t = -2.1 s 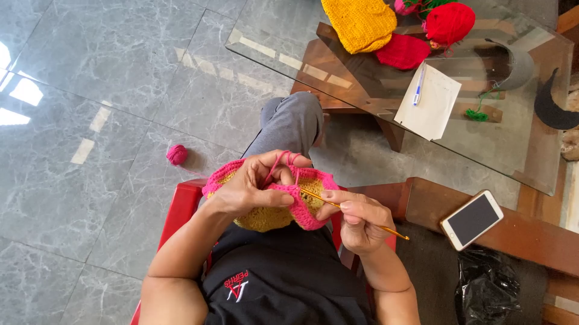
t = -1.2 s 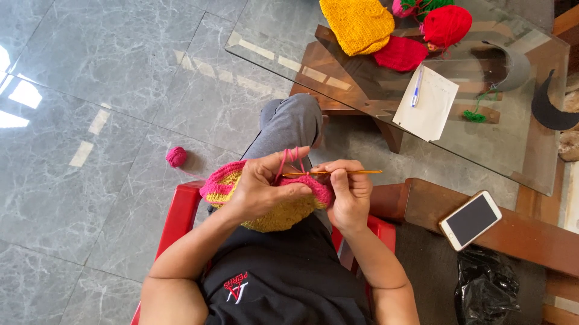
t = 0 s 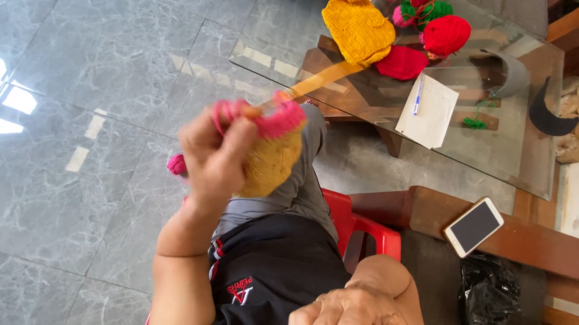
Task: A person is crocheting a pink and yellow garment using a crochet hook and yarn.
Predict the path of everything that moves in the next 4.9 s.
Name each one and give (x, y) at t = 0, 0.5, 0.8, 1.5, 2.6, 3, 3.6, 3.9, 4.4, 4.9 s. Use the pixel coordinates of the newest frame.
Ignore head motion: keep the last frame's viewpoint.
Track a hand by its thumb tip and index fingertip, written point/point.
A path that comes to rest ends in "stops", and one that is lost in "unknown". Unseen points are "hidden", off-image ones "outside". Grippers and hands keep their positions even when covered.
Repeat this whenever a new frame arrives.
pink and yellow crocheted piece: (270, 152) (307, 170) (309, 174) (307, 189) (286, 163) (281, 174) (289, 173) (291, 180) (292, 180) (297, 173)
gold crochet hook: (312, 84) (397, 222) (393, 241) (385, 270) (348, 219) (370, 190) (375, 198) (373, 186) (376, 200) (343, 215)
left hand: (250, 121)/(253, 114) (362, 212)/(366, 207) (355, 230)/(359, 229) (364, 258)/(371, 257) (331, 199)/(333, 150) (321, 203)/(332, 166) (318, 197)/(331, 168) (326, 206)/(335, 160) (323, 202)/(332, 170) (331, 200)/(333, 162)
right hand: outside (416, 208)/(382, 200) (407, 243)/(374, 228) (324, 180)/(312, 157) (337, 201)/(327, 186) (365, 188)/(352, 183) (366, 194)/(355, 192) (370, 180)/(357, 180) (362, 195)/(350, 192) (330, 206)/(326, 204)

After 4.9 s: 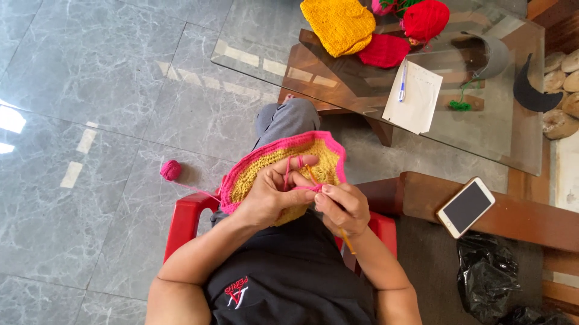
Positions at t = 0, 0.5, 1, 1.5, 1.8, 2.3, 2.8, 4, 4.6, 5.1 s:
pink and yellow crocheted piece: (282, 172) (276, 177) (285, 187) (281, 174) (280, 171) (277, 175) stops
gold crochet hook: (332, 209) (360, 196) (357, 182) (338, 199) (326, 192) (354, 212) (360, 199) (346, 204) (357, 217) (353, 191)
left hand: (318, 196)/(318, 157) (312, 197)/(308, 180) (283, 163)/(279, 164) (312, 192)/(280, 124) (314, 189)/(273, 134) (309, 197)/(300, 137) (309, 196)/(306, 149) (307, 192)/(303, 151) (295, 195)/(302, 162) (312, 202)/(315, 162)
right hand: (319, 202)/(314, 200) (346, 192)/(335, 191) (350, 182)/(339, 183) (324, 204)/(323, 193) (319, 199)/(313, 192) (356, 220)/(347, 207) (369, 202)/(355, 197) (344, 211)/(337, 200) (360, 224)/(350, 214) (368, 193)/(355, 189)

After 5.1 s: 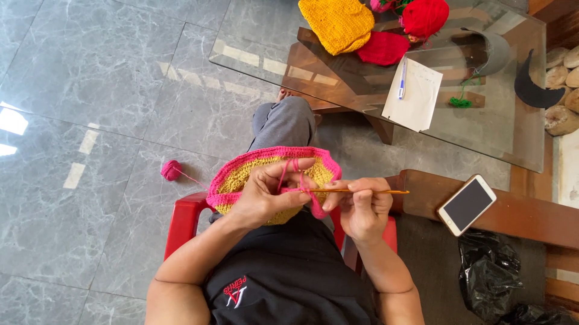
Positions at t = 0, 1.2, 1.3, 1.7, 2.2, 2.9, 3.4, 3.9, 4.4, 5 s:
pink and yellow crocheted piece: (277, 179) (283, 193) (286, 189) (284, 179) (279, 186) (285, 179) (282, 181) (284, 178) (280, 180) (284, 173)
gold crochet hook: (353, 190) (357, 175) (361, 174) (349, 203) (352, 186) (338, 212) (346, 222) (348, 192) (352, 187) (328, 203)
left hand: (311, 202)/(314, 161) (294, 177)/(291, 180) (287, 165)/(270, 176) (314, 195)/(288, 127) (304, 204)/(303, 147) (303, 190)/(299, 147) (300, 186)/(299, 160) (308, 201)/(310, 176) (298, 222)/(309, 161) (317, 200)/(305, 145)
right hand: (367, 192)/(355, 188) (369, 170)/(356, 173) (374, 169)/(362, 171) (338, 207)/(331, 196) (368, 186)/(354, 183) (321, 215)/(326, 211) (340, 229)/(339, 214) (355, 192)/(342, 187) (352, 186)/(338, 187) (326, 218)/(316, 202)

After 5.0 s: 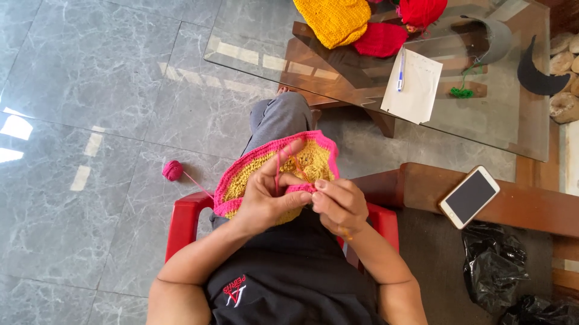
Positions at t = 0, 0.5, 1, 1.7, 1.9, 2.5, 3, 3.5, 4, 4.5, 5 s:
pink and yellow crocheted piece: (280, 172) (278, 183) (277, 182) (282, 179) (281, 179) (277, 192) (276, 198) (268, 189) (289, 196) (289, 185) (282, 195)
gold crochet hook: (326, 200) (359, 208) (345, 191) (327, 206) (317, 196) (340, 208) (355, 208) (340, 183) (368, 173) (329, 188) (359, 178)
left hand: (313, 198)/(301, 142) (302, 199)/(304, 158) (312, 205)/(317, 172) (309, 202)/(281, 136) (310, 199)/(289, 143) (298, 200)/(302, 148) (286, 199)/(306, 167) (312, 191)/(302, 144) (279, 178)/(285, 182) (310, 197)/(294, 135) (305, 203)/(305, 149)
right hand: (323, 215)/(313, 199) (365, 213)/(353, 204) (352, 190)/(340, 189) (319, 208)/(318, 213) (312, 197)/(306, 192) (339, 213)/(331, 201) (367, 213)/(351, 206) (347, 182)/(338, 182) (386, 167)/(373, 169) (322, 189)/(320, 186) (373, 177)/(357, 178)

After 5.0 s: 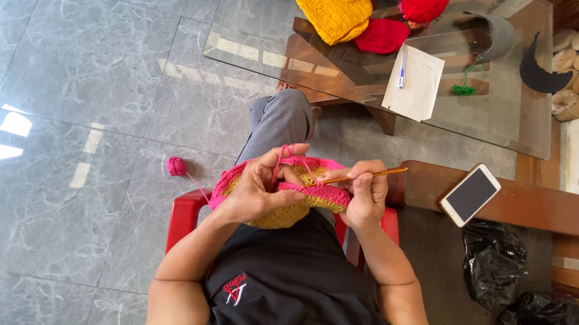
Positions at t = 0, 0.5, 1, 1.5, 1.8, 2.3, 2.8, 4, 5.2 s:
pink and yellow crocheted piece: (282, 193) (282, 194) (289, 177) (280, 199) (282, 197) (276, 197) (285, 188) (277, 185) (273, 204)
gold crochet hook: (360, 176) (360, 188) (329, 204) (353, 189) (345, 180) (340, 184) (335, 199) (331, 201) (349, 212)
left hand: (305, 201)/(305, 147) (301, 196)/(303, 152) (306, 191)/(301, 146) (303, 197)/(303, 174) (305, 190)/(304, 180) (307, 203)/(278, 116) (307, 190)/(271, 129) (315, 198)/(300, 142) (295, 206)/(311, 164)
right hand: (374, 175)/(357, 176) (365, 190)/(355, 186) (316, 207)/(315, 197) (360, 184)/(346, 187) (352, 176)/(339, 179) (346, 181)/(336, 179) (329, 200)/(326, 191) (319, 200)/(318, 193) (347, 218)/(338, 208)

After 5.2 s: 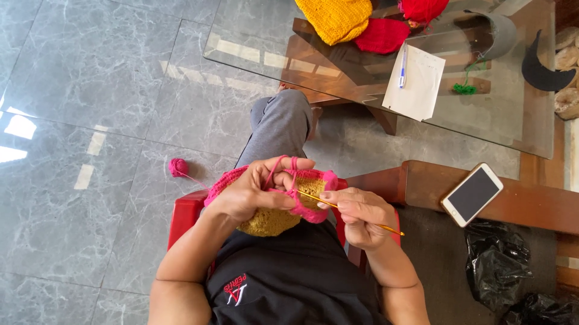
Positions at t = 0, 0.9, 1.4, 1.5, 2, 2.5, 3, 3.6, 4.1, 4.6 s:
pink and yellow crocheted piece: (273, 204) (287, 198) (288, 191) (288, 190) (284, 202) (289, 193) (283, 205) (289, 200) (282, 190) (281, 201)
gold crochet hook: (349, 212) (360, 171) (329, 194) (335, 193) (355, 183) (316, 202) (358, 195) (358, 176) (328, 205) (341, 203)
left hand: (295, 207)/(311, 165) (284, 164)/(281, 174) (308, 195)/(289, 130) (309, 199)/(298, 136) (299, 190)/(300, 147) (306, 191)/(300, 144) (302, 190)/(303, 167) (282, 185)/(269, 199) (312, 195)/(278, 138) (306, 207)/(300, 140)
right hand: (347, 218)/(338, 209) (373, 163)/(364, 167) (328, 198)/(322, 195) (332, 194)/(331, 194) (364, 179)/(352, 180) (317, 204)/(313, 203) (369, 191)/(357, 189) (370, 171)/(358, 176) (318, 213)/(313, 203) (341, 207)/(331, 197)

